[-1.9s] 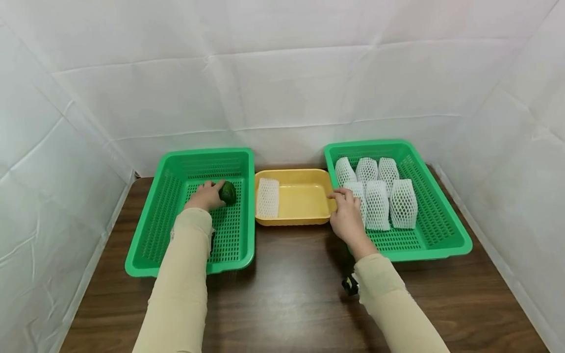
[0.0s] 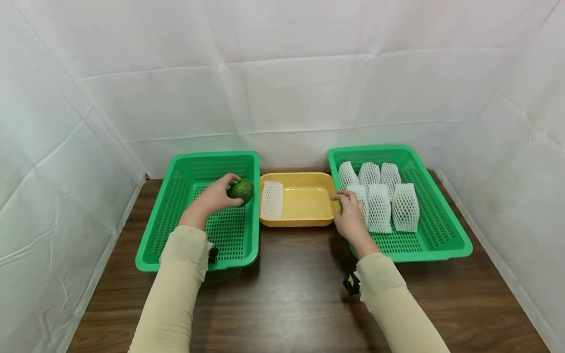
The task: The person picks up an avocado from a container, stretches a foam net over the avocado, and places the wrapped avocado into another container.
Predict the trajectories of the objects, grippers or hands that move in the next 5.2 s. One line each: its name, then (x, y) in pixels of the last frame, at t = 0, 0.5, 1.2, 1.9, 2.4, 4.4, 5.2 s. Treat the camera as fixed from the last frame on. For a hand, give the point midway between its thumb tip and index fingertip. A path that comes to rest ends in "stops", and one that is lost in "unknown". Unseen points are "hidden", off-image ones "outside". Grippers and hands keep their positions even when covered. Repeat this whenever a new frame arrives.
green avocado: (242, 191) (255, 193) (280, 198) (287, 204) (293, 208) (300, 230) (300, 235)
left hand: (246, 189) (260, 191) (285, 196) (293, 202) (299, 207) (305, 226) (305, 231)

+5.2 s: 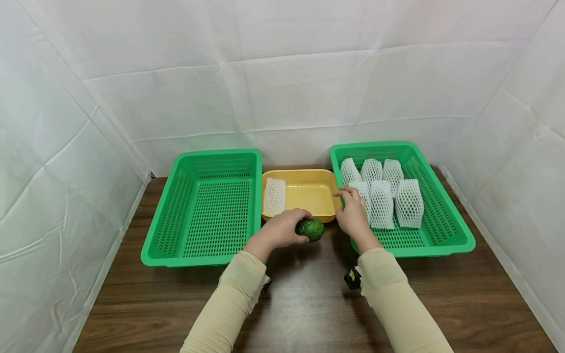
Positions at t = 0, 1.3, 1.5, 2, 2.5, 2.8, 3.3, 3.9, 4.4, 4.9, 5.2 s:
green avocado: (310, 229) (310, 239) (310, 240) (311, 243) (311, 245) (305, 247) stops
white foam net sleeve: (275, 196) (275, 196) (275, 196) (275, 196) (275, 196) (275, 196) (275, 196) (275, 196) (275, 196) (263, 192) (263, 191)
left hand: (312, 227) (311, 236) (311, 237) (312, 238) (314, 240) (314, 239) (278, 208) (268, 211) stops
right hand: (338, 200) (337, 199) (337, 199) (337, 199) (337, 199) (337, 199) (328, 196) (283, 202) (279, 199) (271, 203) (281, 197)

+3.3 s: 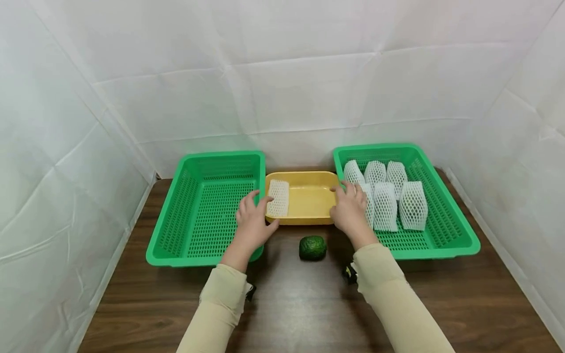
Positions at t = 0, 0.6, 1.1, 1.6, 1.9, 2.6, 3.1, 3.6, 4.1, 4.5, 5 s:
white foam net sleeve: (278, 198) (278, 198) (278, 198) (277, 194) (278, 193) (285, 207) (293, 207) (290, 212) (283, 208) stops
left hand: (282, 209) (271, 212) (271, 212) (271, 212) (272, 211) (283, 210) (273, 210) (298, 211) (289, 205) stops
right hand: (331, 197) (286, 203) (282, 201) (275, 204) (284, 199) (293, 206) (313, 200) (302, 206) (302, 233) (303, 244) (304, 241)

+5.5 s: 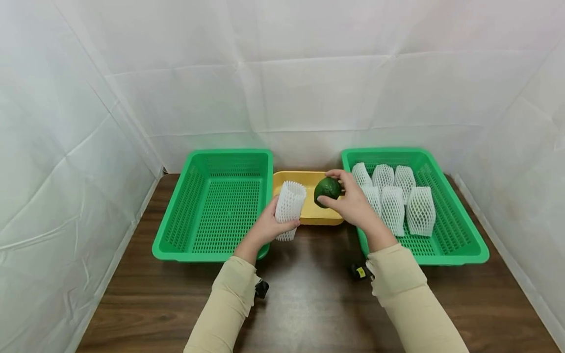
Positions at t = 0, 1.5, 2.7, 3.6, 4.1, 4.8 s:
green avocado: (328, 191) (300, 182) (294, 191) (296, 191) (294, 195) (289, 198)
left hand: (297, 207) (297, 206) (298, 204) (302, 192) (303, 192) (298, 190)
right hand: (322, 187) (303, 175) (296, 184) (301, 186) (301, 186) (298, 192)

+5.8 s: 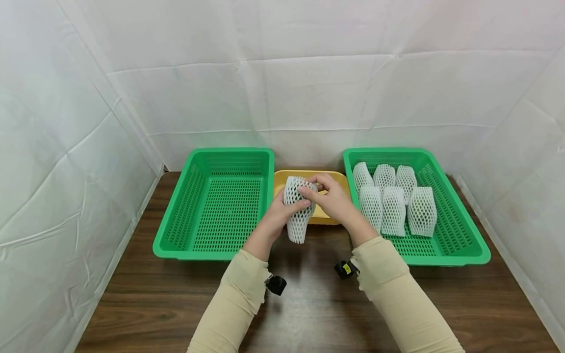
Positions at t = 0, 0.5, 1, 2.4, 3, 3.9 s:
green avocado: (299, 198) (299, 207) (295, 200) (390, 199) (395, 217) hidden
white foam net sleeve: (298, 208) (298, 209) (293, 200) (385, 197) (390, 215) hidden
left hand: (309, 193) (306, 188) (294, 178) (275, 213) (274, 213) unknown
right hand: (304, 189) (303, 189) (299, 191) (388, 196) (393, 213) unknown

